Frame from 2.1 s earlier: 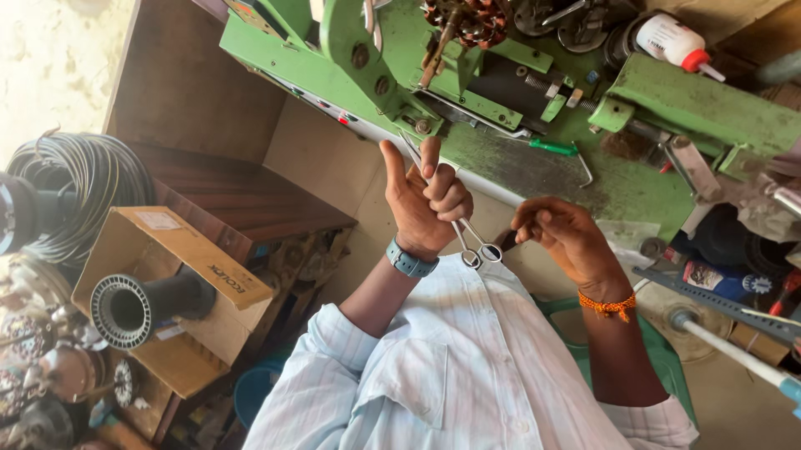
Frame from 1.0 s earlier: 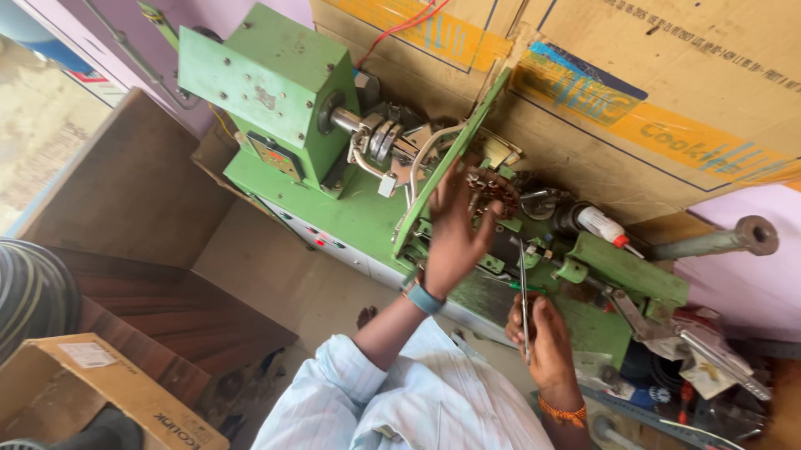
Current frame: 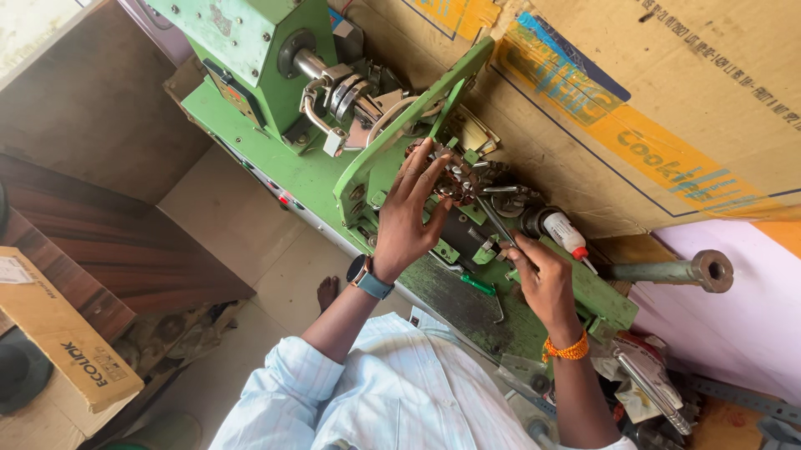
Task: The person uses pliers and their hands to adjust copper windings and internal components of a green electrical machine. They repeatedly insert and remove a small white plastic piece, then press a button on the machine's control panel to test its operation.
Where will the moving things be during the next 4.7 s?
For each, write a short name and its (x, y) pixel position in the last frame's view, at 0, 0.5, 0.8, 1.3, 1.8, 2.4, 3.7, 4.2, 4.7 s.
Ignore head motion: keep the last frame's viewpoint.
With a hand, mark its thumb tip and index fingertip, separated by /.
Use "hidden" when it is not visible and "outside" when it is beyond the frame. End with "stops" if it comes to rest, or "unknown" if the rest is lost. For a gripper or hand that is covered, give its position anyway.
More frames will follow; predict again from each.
steel scissors: (503, 231) (501, 224) (498, 214) (498, 207) (487, 210) (499, 160) (568, 192) (646, 391) (270, 422)
copper-wound stator on shaft: (448, 177) (451, 178) (446, 178) (443, 180) (447, 176) (449, 179) (438, 178) (437, 190) hidden
left hand: (447, 200)/(447, 154) (445, 201)/(448, 158) (438, 201)/(445, 161) (435, 201)/(434, 158) (438, 199)/(436, 157) (437, 194)/(435, 153) (424, 199)/(422, 156) (419, 199)/(406, 157) (334, 397)/(340, 401)
right hand: (513, 251)/(512, 233) (514, 249)/(513, 231) (520, 232)/(515, 211) (523, 223)/(513, 199) (526, 232)/(499, 196) (481, 181)/(471, 173) (535, 191)/(528, 191) (584, 372)/(584, 364) outside

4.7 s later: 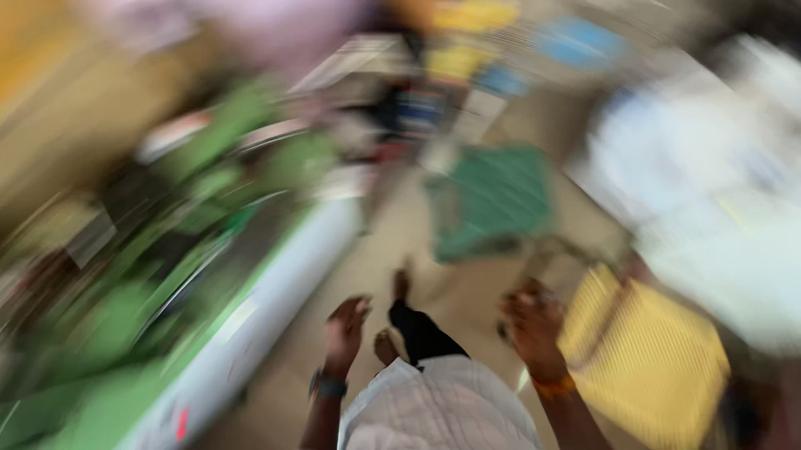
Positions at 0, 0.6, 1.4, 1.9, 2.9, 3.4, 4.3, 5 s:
steel scissors: (363, 346) outside hidden hidden (201, 205) stops
copper-wound stator on shaft: hidden hidden hidden (16, 242) (16, 242) outside outside (8, 261)
left hand: (363, 305)/(368, 299) (350, 370)/(346, 372) (443, 384)/(440, 384) (423, 351)/(424, 344) (80, 270)/(71, 266) outside outside (75, 277)/(84, 275)
right hand: (526, 295)/(519, 290) outside (556, 421)/(563, 409) unknown

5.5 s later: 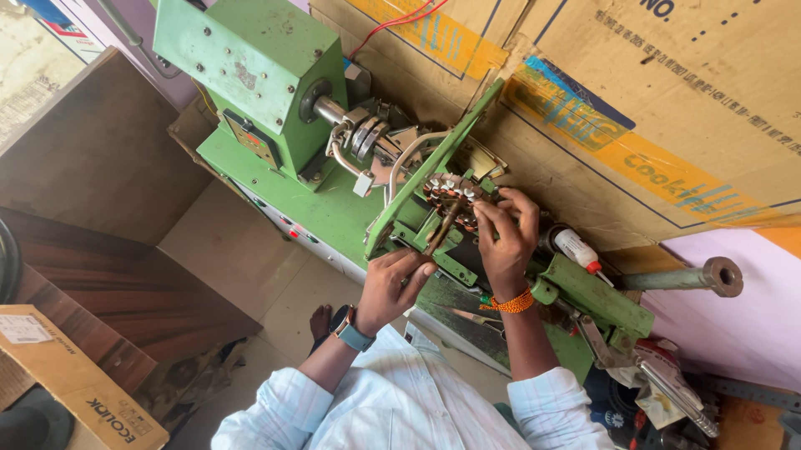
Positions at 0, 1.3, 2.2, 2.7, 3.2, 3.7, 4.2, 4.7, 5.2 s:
copper-wound stator on shaft: (459, 198) (493, 187) (491, 192) (491, 195) (492, 199) (491, 200) (477, 214) (481, 211) (478, 194)
left hand: (434, 266)/(429, 264) (486, 204)/(509, 171) (495, 204)/(510, 174) (496, 205)/(508, 176) (502, 195)/(502, 176) (496, 201)/(504, 135) (482, 204)/(470, 132) (486, 200)/(497, 174) (468, 187)/(477, 161)
right hand: (479, 207)/(483, 200) (526, 218)/(524, 214) (545, 203)/(543, 201) (515, 217)/(515, 215) (548, 158)/(547, 155) (531, 152)/(528, 149) (489, 170)/(490, 167) (540, 167)/(540, 166) (540, 197)/(537, 184)

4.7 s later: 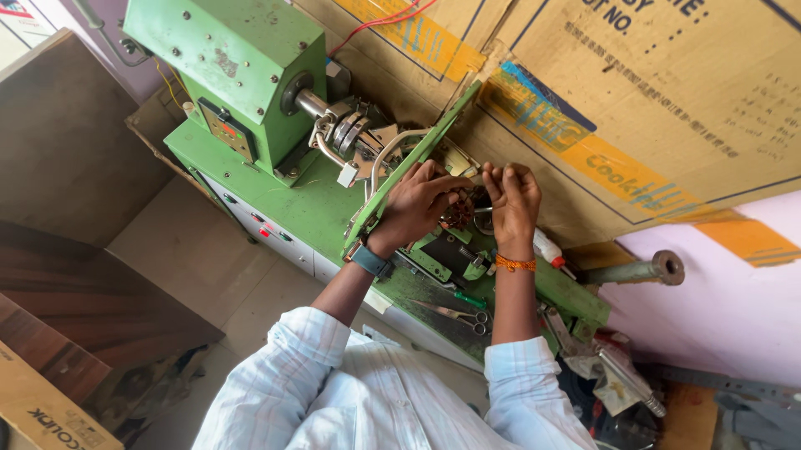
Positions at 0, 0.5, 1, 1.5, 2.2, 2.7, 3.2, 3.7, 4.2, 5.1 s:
copper-wound stator on shaft: (453, 207) (456, 188) (455, 183) (450, 188) (430, 190) (447, 192) (446, 192) (441, 187) (447, 190) (452, 211)
chrome lever handle: (632, 382) (632, 382) (632, 382) (632, 382) (632, 382) (632, 382) (632, 382) (632, 382) (616, 410) outside
left hand: (458, 198)/(468, 172) (441, 184)/(450, 160) (442, 219)/(443, 176) (431, 239)/(435, 216) (373, 216)/(380, 209) (431, 221)/(426, 198) (430, 218)/(431, 200) (417, 202)/(423, 200) (423, 208)/(427, 205) (417, 213)/(423, 212)
right hand: (508, 168)/(507, 167) (508, 196)/(504, 184) (467, 202)/(472, 186) (453, 199)/(467, 180) (446, 196)/(459, 175) (441, 189)/(460, 183) (440, 185)/(458, 177) (437, 184)/(461, 167) (441, 188)/(465, 174) (589, 430)/(561, 436)

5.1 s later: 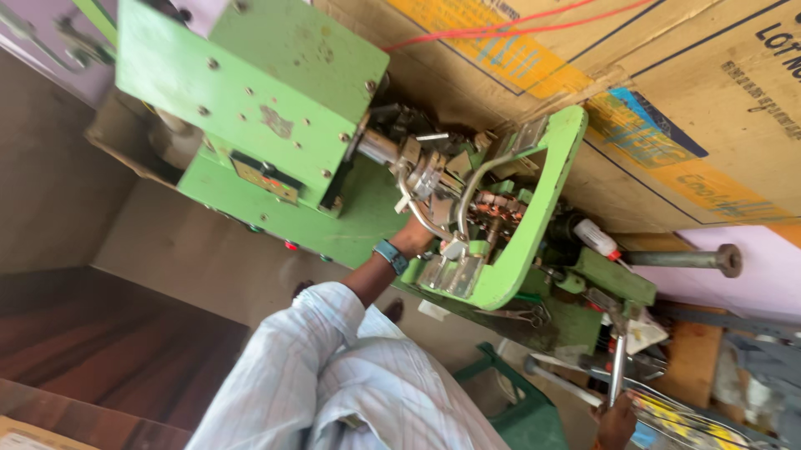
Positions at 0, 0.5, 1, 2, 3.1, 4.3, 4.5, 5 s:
copper-wound stator on shaft: (501, 205) (477, 205) stops
chrome lever handle: (617, 373) (608, 329) (599, 367) stops
left hand: (451, 204)/(454, 200) (431, 241)/(432, 220) (348, 288)/(349, 268) (353, 324)/(365, 323) (340, 335)/(348, 325) (348, 234)/(352, 223) (349, 231)/(359, 217) (346, 225)/(357, 213)
right hand: (640, 376)/(610, 380) (605, 312)/(604, 313) (508, 313)/(496, 309) (537, 432)/(518, 429) (369, 328)/(366, 332) (379, 300)/(404, 253) (379, 298)/(398, 256) (383, 294)/(395, 257)

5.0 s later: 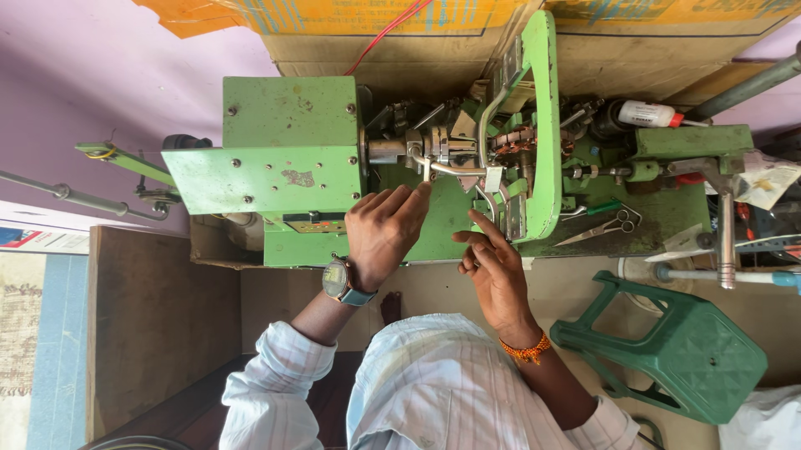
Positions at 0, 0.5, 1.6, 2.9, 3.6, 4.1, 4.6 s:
curved metal winding arm with white tip: (457, 171) (457, 171) (457, 171) hidden (460, 217) (500, 255) (500, 255)
left hand: (422, 199)/(426, 184) (431, 199)/(439, 180) (436, 211)/(453, 191) (492, 163)/(487, 162) (475, 203)/(471, 206) (553, 391)/(550, 396) outside
right hand: (478, 245)/(473, 212) (477, 242)/(472, 207) (468, 196)/(448, 177) (455, 182)/(448, 171) (481, 288)/(469, 280) (506, 308)/(512, 266) (524, 348)/(524, 348)

